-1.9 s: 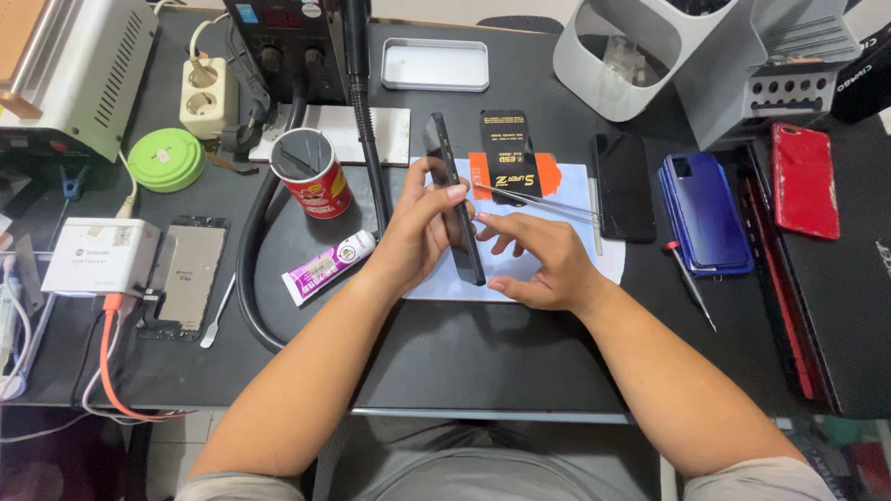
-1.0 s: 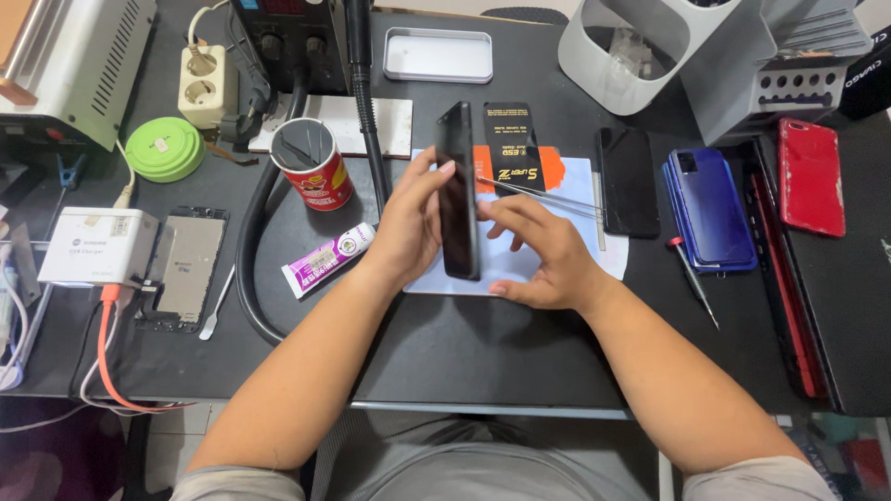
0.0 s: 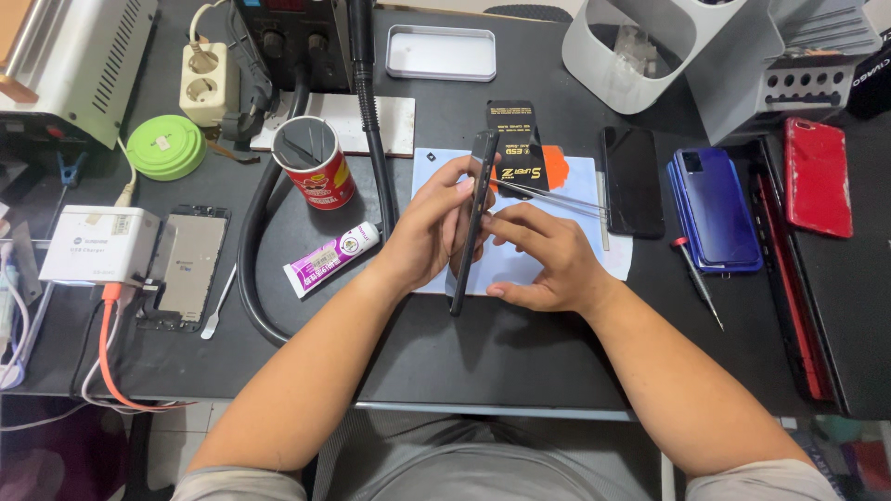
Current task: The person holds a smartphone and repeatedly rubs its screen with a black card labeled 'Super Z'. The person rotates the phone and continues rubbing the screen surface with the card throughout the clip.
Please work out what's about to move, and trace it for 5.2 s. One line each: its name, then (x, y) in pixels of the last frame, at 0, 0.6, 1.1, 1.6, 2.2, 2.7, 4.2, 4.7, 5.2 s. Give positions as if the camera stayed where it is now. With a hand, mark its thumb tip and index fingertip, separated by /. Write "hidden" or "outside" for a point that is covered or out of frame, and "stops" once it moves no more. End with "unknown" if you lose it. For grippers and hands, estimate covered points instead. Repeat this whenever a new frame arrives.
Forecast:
black smartphone: (473, 220) (467, 216) (463, 199) (463, 194) (462, 195) (462, 193) (491, 189) (497, 222) (511, 168)
black Super Z card: (518, 147) (518, 147) (518, 147) (511, 144) (542, 136) (539, 124) (596, 123) (538, 147) (660, 110)
left hand: (465, 182)/(491, 172) (462, 179)/(482, 158) (458, 169)/(454, 148) (462, 167)/(449, 149) (463, 167)/(450, 151) (462, 168)/(448, 150) (499, 236)/(479, 150) (497, 251)/(495, 152) (491, 181)/(401, 125)
right hand: (486, 290)/(483, 224) (552, 172)/(561, 143) (538, 184)/(545, 148) (515, 201)/(525, 172) (522, 191)/(529, 162) (531, 179)/(540, 144) (566, 181)/(562, 175) (530, 218)/(521, 199) (592, 167)/(588, 157)

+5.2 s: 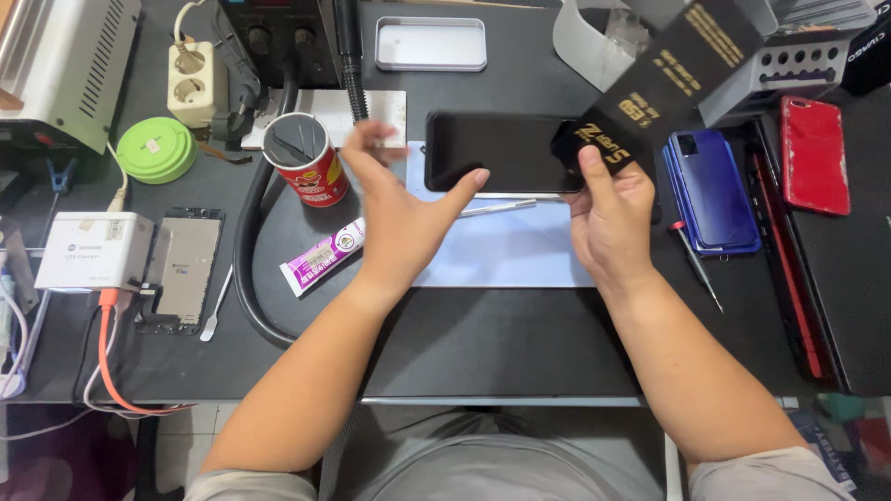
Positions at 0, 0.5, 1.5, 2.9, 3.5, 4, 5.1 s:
black smartphone: (504, 153) (413, 159) (432, 180) (431, 183) (453, 189) stops
black Super Z card: (657, 86) (641, 105) (567, 160) (578, 223) (549, 246) (513, 274) (573, 278)
left hand: (481, 169)/(384, 114) (392, 132)/(425, 144) (451, 176)/(442, 145) (463, 184)/(438, 159) (485, 190)/(462, 169) (485, 191)/(464, 163) (485, 191)/(458, 169)
right hand: (589, 149)/(584, 139) (568, 178)/(578, 159) (494, 241)/(496, 228) (501, 234)/(511, 226) (516, 216)/(527, 217) (507, 234)/(524, 220) (509, 218)/(514, 214)

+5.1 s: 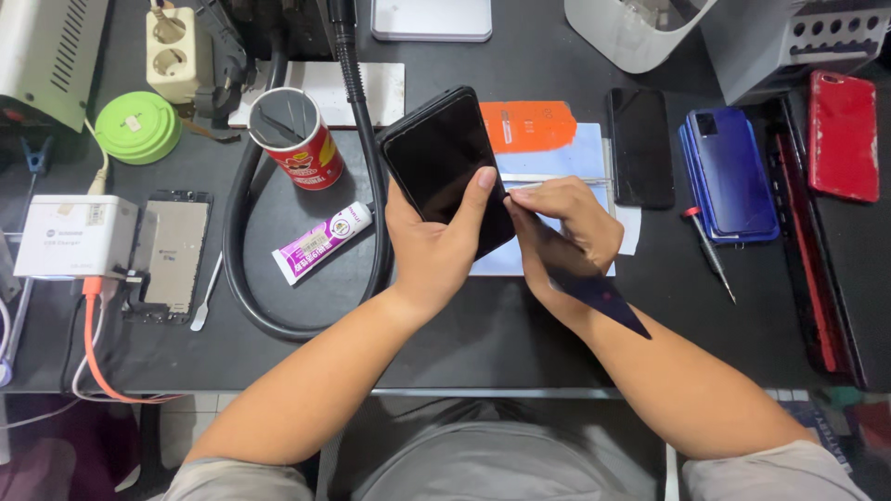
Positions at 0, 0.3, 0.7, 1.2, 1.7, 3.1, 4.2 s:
black smartphone: (448, 173) (447, 175) (448, 178) (447, 179) (458, 192) (462, 192) (481, 195)
black Super Z card: (582, 271) (560, 287) (620, 210) (635, 159) (593, 281) (634, 221) (558, 293)
left hand: (487, 175)/(458, 150) (485, 179)/(457, 151) (485, 182)/(462, 157) (477, 175)/(454, 151) (497, 193)/(475, 172) (477, 181)/(470, 164) (509, 199)/(497, 184)
right hand: (513, 204)/(519, 201) (511, 203)/(521, 202) (513, 197)/(522, 193) (517, 205)/(527, 198) (519, 201)/(529, 200) (521, 200)/(532, 203) (532, 201)/(544, 199)

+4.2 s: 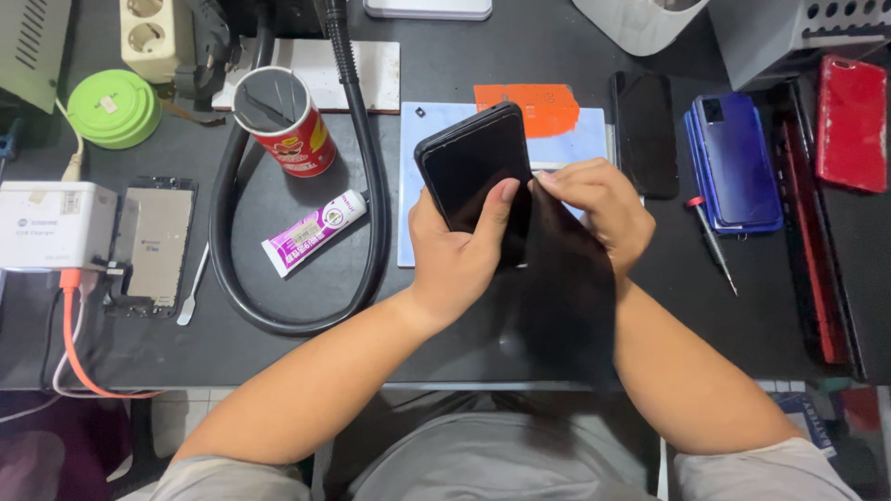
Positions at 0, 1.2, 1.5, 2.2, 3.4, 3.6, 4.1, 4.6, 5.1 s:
black smartphone: (480, 184) (501, 206) (502, 207) (500, 207) (472, 227) (473, 223) (483, 222) (483, 201) (487, 211)
black Super Z card: (560, 285) (725, 130) (722, 107) (725, 133) (570, 143) (544, 157) (579, 129) (547, 154) (524, 169)
left hand: (510, 188)/(497, 172) (545, 226)/(488, 156) (540, 234)/(489, 153) (531, 232)/(489, 160) (498, 252)/(477, 182) (496, 253)/(478, 173) (496, 253)/(473, 174) (501, 222)/(476, 143) (507, 236)/(476, 143)
right hand: (533, 190)/(546, 188) (580, 153)/(592, 153) (574, 164)/(587, 166) (570, 173)/(577, 175) (528, 189)/(535, 174) (521, 185)/(534, 168) (538, 197)/(537, 180) (530, 175)/(546, 161) (534, 175)/(539, 172)

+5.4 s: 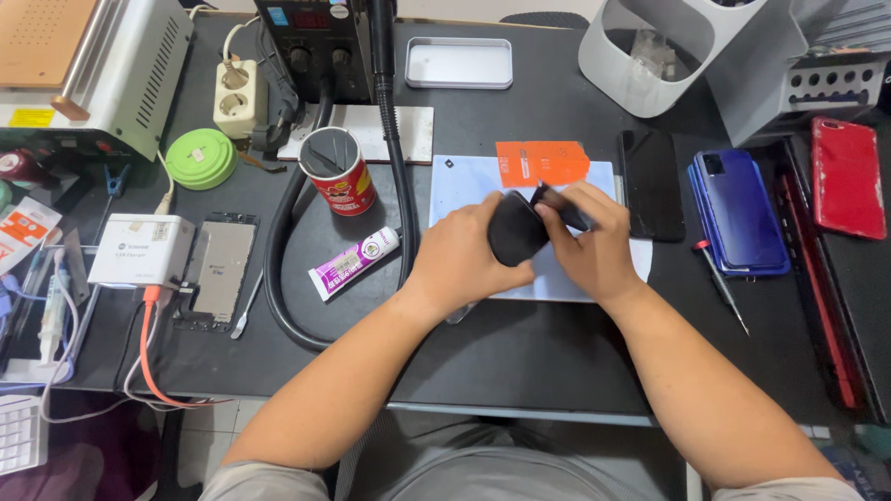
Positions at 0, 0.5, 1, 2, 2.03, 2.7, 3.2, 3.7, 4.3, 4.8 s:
black smartphone: (501, 245) (511, 227) (500, 226) (504, 228) (505, 228) (507, 237) (511, 246) (511, 252) (507, 258) (509, 266)
black Super Z card: (561, 207) (669, 139) (652, 146) (628, 178) (622, 183) (576, 184) (565, 175) (559, 173) (542, 197) (532, 213)
left hand: (532, 264)/(506, 204) (532, 264)/(513, 173) (521, 265)/(507, 172) (515, 251)/(501, 177) (516, 251)/(501, 176) (525, 262)/(501, 194) (521, 279)/(501, 206) (520, 283)/(500, 233) (519, 295)/(507, 241) (513, 305)/(516, 246)
right hand: (541, 204)/(550, 201) (579, 190)/(583, 187) (566, 204)/(572, 197) (546, 210)/(557, 203) (545, 210)/(556, 203) (534, 202)/(537, 200) (533, 214)/(536, 208) (532, 219)/(534, 206) (532, 227)/(534, 211) (540, 239)/(544, 227)

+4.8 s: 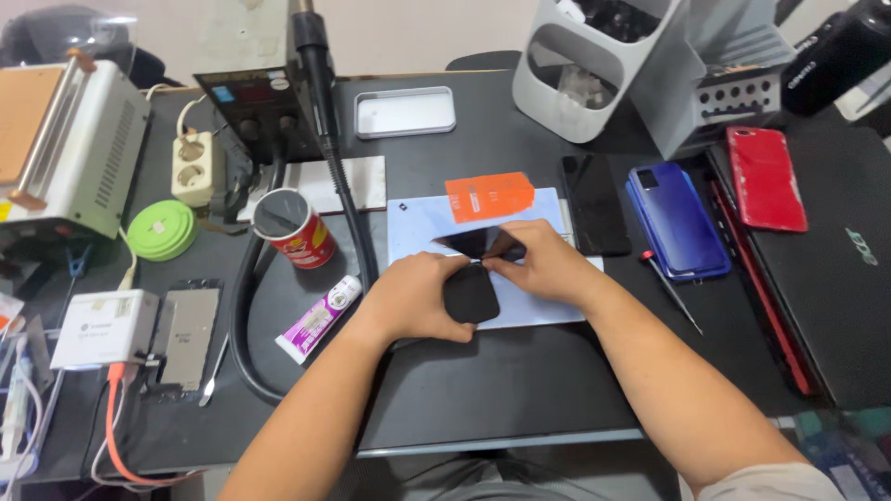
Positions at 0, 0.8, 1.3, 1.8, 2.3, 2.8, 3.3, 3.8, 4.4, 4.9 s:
black smartphone: (461, 295) (458, 311) (458, 319) (458, 320) (459, 316) (462, 311) (455, 307) (455, 307) (452, 303) (441, 216)
black Super Z card: (477, 242) (468, 250) (456, 281) (452, 284) (469, 285) (468, 280) (466, 262) (483, 242) (488, 225) (575, 150)
left hand: (467, 332)/(466, 275) (459, 345)/(447, 294) (457, 352)/(474, 262) (454, 354)/(471, 266) (457, 347)/(471, 259) (460, 344)/(471, 260) (452, 337)/(456, 255) (449, 341)/(439, 284) (450, 335)/(453, 242) (468, 245)/(364, 178)
right hand: (488, 266)/(491, 255) (489, 283)/(485, 270) (486, 291)/(490, 280) (484, 295)/(490, 284) (485, 292)/(485, 283) (484, 290)/(481, 273) (469, 282)/(473, 274) (474, 287)/(471, 269) (475, 285)/(470, 259) (504, 225)/(513, 213)

